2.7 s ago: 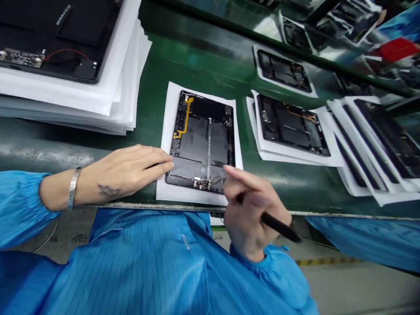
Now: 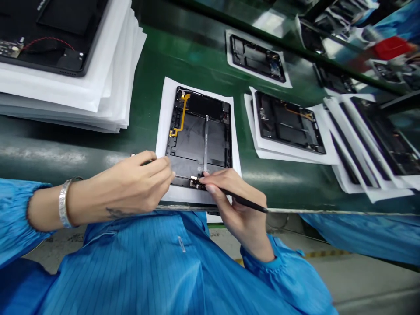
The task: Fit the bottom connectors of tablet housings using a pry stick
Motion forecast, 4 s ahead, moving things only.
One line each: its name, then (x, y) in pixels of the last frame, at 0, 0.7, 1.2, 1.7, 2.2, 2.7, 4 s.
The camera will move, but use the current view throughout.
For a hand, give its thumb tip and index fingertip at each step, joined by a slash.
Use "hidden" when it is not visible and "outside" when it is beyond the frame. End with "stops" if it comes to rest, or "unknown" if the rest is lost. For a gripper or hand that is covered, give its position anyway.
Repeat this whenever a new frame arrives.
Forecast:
black pry stick: (231, 195) (237, 205) (288, 218) (291, 142) (194, 203) (244, 211) (280, 228)
black tablet housing: (199, 140) (199, 140) (206, 133) outside stops
white foam sheet: (198, 143) (198, 143) (197, 148) outside stops
black tablet housing: (257, 58) (257, 58) (257, 58) (257, 58) (257, 58) (264, 31) (211, 153)
white foam sheet: (258, 60) (258, 60) (258, 60) (258, 60) (258, 60) (261, 38) (206, 153)
left hand: (164, 182)/(168, 176) (162, 141)/(174, 114) (201, 89)/(198, 93) unknown
right hand: (208, 186)/(200, 186) (213, 192)/(204, 192) (251, 196)/(240, 194) (278, 134)/(229, 152) (189, 187)/(175, 188) (247, 204)/(221, 193) (263, 215)/(240, 200)

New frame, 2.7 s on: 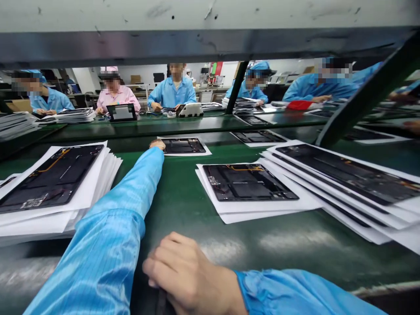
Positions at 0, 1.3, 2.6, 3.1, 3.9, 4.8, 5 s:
black pry stick: (161, 297) (190, 313) outside outside outside hidden hidden
black tablet housing: (182, 146) (160, 234) (167, 227) stops
white foam sheet: (184, 148) (161, 235) (168, 229) stops
left hand: (173, 143)/(168, 141) (111, 280)/(118, 285) (118, 278)/(124, 274) (119, 274)/(121, 276) (102, 284)/(117, 275) (117, 283)/(134, 259) (120, 283)/(135, 260)
right hand: (150, 284)/(148, 279) (179, 300)/(165, 285) (140, 276)/(129, 282) (143, 278)/(129, 277) (126, 294)/(121, 282) (145, 284)/(118, 271) (146, 286)/(118, 273)

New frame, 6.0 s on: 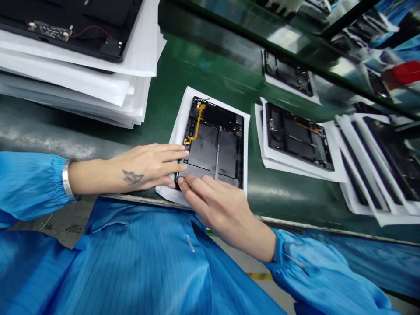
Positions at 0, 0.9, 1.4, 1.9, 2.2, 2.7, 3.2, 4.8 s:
black pry stick: hidden (219, 240) (233, 235) (225, 196) (221, 199) (247, 212) (254, 223) (241, 222)
left hand: (174, 181)/(186, 169) (166, 183)/(180, 178) (175, 186)/(188, 180) (182, 189)/(186, 180) (174, 185)/(183, 183) (192, 189)/(192, 183) (181, 180)/(193, 180) (178, 183)/(193, 185)
right hand: (189, 189)/(184, 190) (196, 215)/(195, 203) (217, 208)/(212, 202) (200, 186)/(192, 190) (196, 189)/(190, 192) (221, 197)/(213, 197) (224, 204)/(215, 201) (219, 205)/(210, 206)

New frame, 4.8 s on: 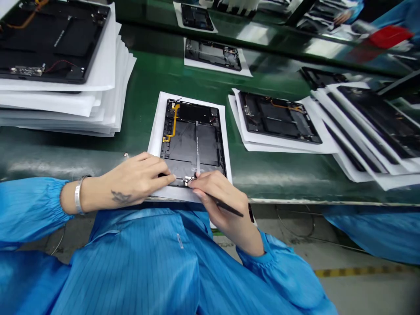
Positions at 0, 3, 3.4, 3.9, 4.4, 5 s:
black pry stick: (217, 200) (350, 229) (262, 193) (181, 201) (181, 203) (181, 213)
black tablet housing: (213, 54) (213, 54) (193, 149) stops
white foam sheet: (215, 58) (215, 58) (198, 147) stops
left hand: (159, 177)/(175, 177) (223, 253)/(221, 183) (159, 180)/(161, 178) (160, 179)/(162, 184) (161, 177)/(166, 177) (152, 185)/(156, 183)
right hand: (197, 190)/(188, 191) (309, 203)/(272, 189) (235, 181)/(218, 177) (175, 179)/(168, 183) (177, 179)/(168, 184) (176, 189)/(163, 185)

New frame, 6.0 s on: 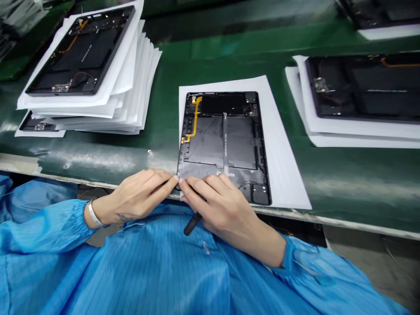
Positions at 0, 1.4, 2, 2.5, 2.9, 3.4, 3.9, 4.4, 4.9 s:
black pry stick: (196, 220) (233, 217) (216, 228) (213, 227) (222, 236) (216, 229) (223, 240) (205, 203) (202, 203)
left hand: (164, 194)/(180, 182) (178, 172)/(182, 175) (169, 178)/(182, 175) (173, 178)/(178, 181) (173, 178)/(178, 180) (182, 182)/(181, 179) (190, 181)/(184, 190) (187, 174)/(201, 162) (188, 174)/(179, 179)
right hand: (185, 195)/(179, 183) (208, 193)/(200, 183) (191, 209)/(190, 197) (194, 210)/(189, 199) (196, 215)/(194, 204) (195, 211)/(192, 199) (193, 214)/(193, 202) (195, 180)/(196, 185) (198, 178)/(194, 188)

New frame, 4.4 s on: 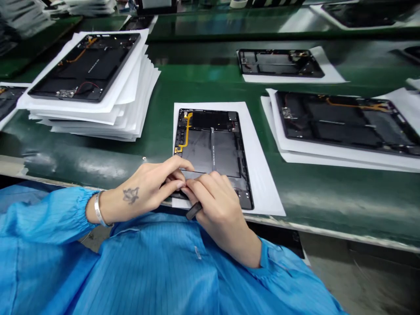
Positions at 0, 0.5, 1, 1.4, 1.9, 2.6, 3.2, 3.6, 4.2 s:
black pry stick: (196, 208) (192, 209) (192, 206) (196, 213) (187, 219) (203, 208) hidden hidden hidden
left hand: (180, 180)/(193, 170) (181, 180)/(172, 185) (170, 183)/(173, 182) (170, 183)/(171, 184) (167, 187)/(166, 187) (160, 198)/(169, 188) (172, 196)/(183, 171) stops
right hand: (187, 186)/(187, 192) (190, 185)/(186, 194) (189, 186)/(179, 193) (188, 190)/(176, 186) (180, 197)/(175, 188) (183, 225)/(183, 168) (195, 192)/(177, 184) (182, 196)/(178, 193) (181, 193)/(177, 188)

